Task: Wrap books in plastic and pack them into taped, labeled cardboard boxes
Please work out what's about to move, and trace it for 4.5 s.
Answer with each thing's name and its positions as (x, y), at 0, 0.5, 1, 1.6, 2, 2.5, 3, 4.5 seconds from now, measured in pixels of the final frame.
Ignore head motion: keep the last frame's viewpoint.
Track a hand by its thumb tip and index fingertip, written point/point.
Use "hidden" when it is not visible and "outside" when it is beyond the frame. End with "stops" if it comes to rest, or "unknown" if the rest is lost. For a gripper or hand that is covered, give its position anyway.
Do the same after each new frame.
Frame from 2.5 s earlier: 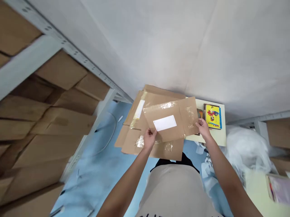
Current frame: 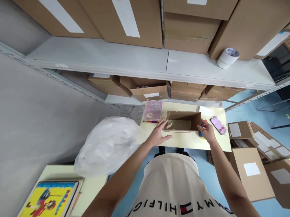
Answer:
orange and blue tape dispenser: (203, 130) (203, 130) (203, 130) (203, 130) (203, 130) (203, 130) (205, 127) (194, 121)
left hand: (171, 136)/(168, 120) (167, 125)/(167, 121) (168, 125)/(169, 118) (173, 130)/(174, 119) (179, 134)/(177, 120) (179, 132)/(177, 121) (179, 132)/(178, 121) (163, 119)/(163, 122)
right hand: (196, 125)/(196, 119) (193, 126)/(194, 118) (193, 125)/(192, 118) (192, 126)/(191, 117) (191, 128)/(193, 117) (193, 128)/(195, 118) (200, 132)/(201, 132) (196, 117)/(203, 122)

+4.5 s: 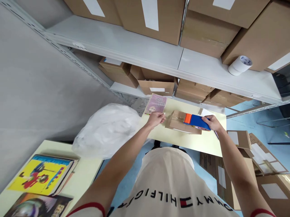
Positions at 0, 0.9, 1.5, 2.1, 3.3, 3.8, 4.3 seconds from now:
orange and blue tape dispenser: (197, 121) (193, 120) (209, 123) (211, 125) (207, 134) (209, 136) (209, 136)
left hand: (166, 114)/(166, 117) (167, 117)/(164, 109) (173, 128)/(178, 110) (192, 135)/(195, 120) (167, 125)/(161, 115) (172, 123)/(169, 114) (175, 117)/(174, 115)
right hand: (199, 117)/(205, 124) (195, 115)/(201, 122) (208, 119)/(214, 126) (211, 123)/(216, 129) (205, 140)/(204, 138) (198, 124)/(200, 118) (197, 124)/(194, 120)

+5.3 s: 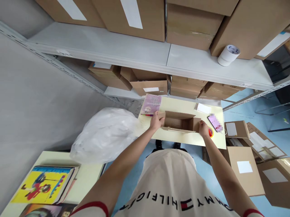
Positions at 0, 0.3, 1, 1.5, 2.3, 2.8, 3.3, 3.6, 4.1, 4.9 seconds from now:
small cardboard box with white label: (179, 122) (178, 123) (180, 120) (180, 120) (182, 120) (182, 120) (178, 117) (177, 122) (175, 124) (173, 120)
pink plastic-wrapped books: (151, 105) (151, 105) (151, 105) (151, 105) (150, 105) (152, 106) (147, 94) (178, 109) (179, 112) (175, 119)
right hand: (200, 122)/(198, 122) (190, 129)/(192, 128) (189, 133)/(192, 112) (188, 130)/(193, 116) (181, 133)/(197, 123) (180, 132)/(198, 123) (179, 127)/(194, 118) stops

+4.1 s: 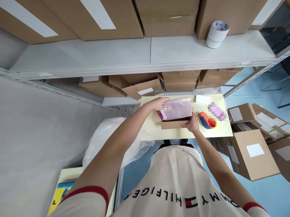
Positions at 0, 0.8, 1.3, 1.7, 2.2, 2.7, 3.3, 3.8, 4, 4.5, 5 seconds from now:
small cardboard box with white label: (176, 121) (172, 118) (172, 116) (172, 115) (171, 114) (172, 115) (171, 112) (172, 116) (174, 117) (177, 117) (177, 116)
pink plastic-wrapped books: (176, 109) (174, 116) (173, 113) (172, 113) (169, 112) (169, 112) (169, 112) hidden hidden hidden hidden
left hand: (165, 107)/(168, 105) (165, 117)/(168, 113) (168, 111)/(171, 110) (169, 113)/(173, 109) (156, 123)/(147, 113) (163, 129)/(163, 119) (161, 119)/(153, 109) (161, 120)/(162, 112) (165, 122)/(164, 113) (170, 123)/(171, 115) (176, 125)/(176, 115)
right hand: (181, 123)/(193, 112) (181, 122)/(192, 112) (181, 121)/(190, 112) (180, 120)/(190, 111) (187, 113)/(190, 106) (189, 122)/(181, 114) (182, 111)/(182, 97) (184, 117)/(181, 115) (184, 118)/(184, 111) (184, 124)/(185, 112) (203, 123)/(207, 121)

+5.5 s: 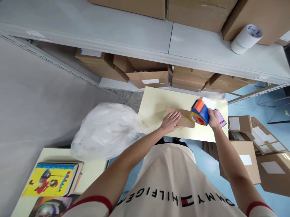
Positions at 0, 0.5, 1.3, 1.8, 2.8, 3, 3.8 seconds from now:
orange and blue tape dispenser: (200, 113) (183, 116) (185, 116) (187, 117) (186, 119) (183, 118) (184, 123)
left hand: (179, 126)/(181, 115) (177, 112)/(180, 110) (184, 113)/(183, 113) (183, 110)/(183, 111) (182, 117)/(181, 120) (179, 117)/(178, 121) (179, 119)/(179, 123)
right hand: (207, 109)/(209, 117) (192, 108)/(200, 115) (194, 109)/(201, 116) (195, 110)/(201, 116) (195, 112)/(202, 118) (193, 113)/(200, 119) (194, 123)/(203, 126)

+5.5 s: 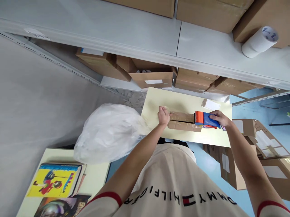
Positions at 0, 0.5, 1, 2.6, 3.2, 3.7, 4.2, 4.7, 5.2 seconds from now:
small cardboard box with white label: (184, 121) (184, 121) hidden (193, 120) (194, 121) (188, 122) (184, 122) (187, 125) (188, 124)
orange and blue tape dispenser: (207, 119) (198, 120) (196, 123) (210, 124) (212, 125) stops
right hand: (208, 117)/(213, 121) (198, 118)/(206, 122) (195, 120)/(202, 124) (207, 122)/(212, 124) (209, 129)/(209, 128) (195, 125)/(196, 118) (192, 131)/(195, 123) (199, 126)/(197, 130) (204, 123)/(202, 124)

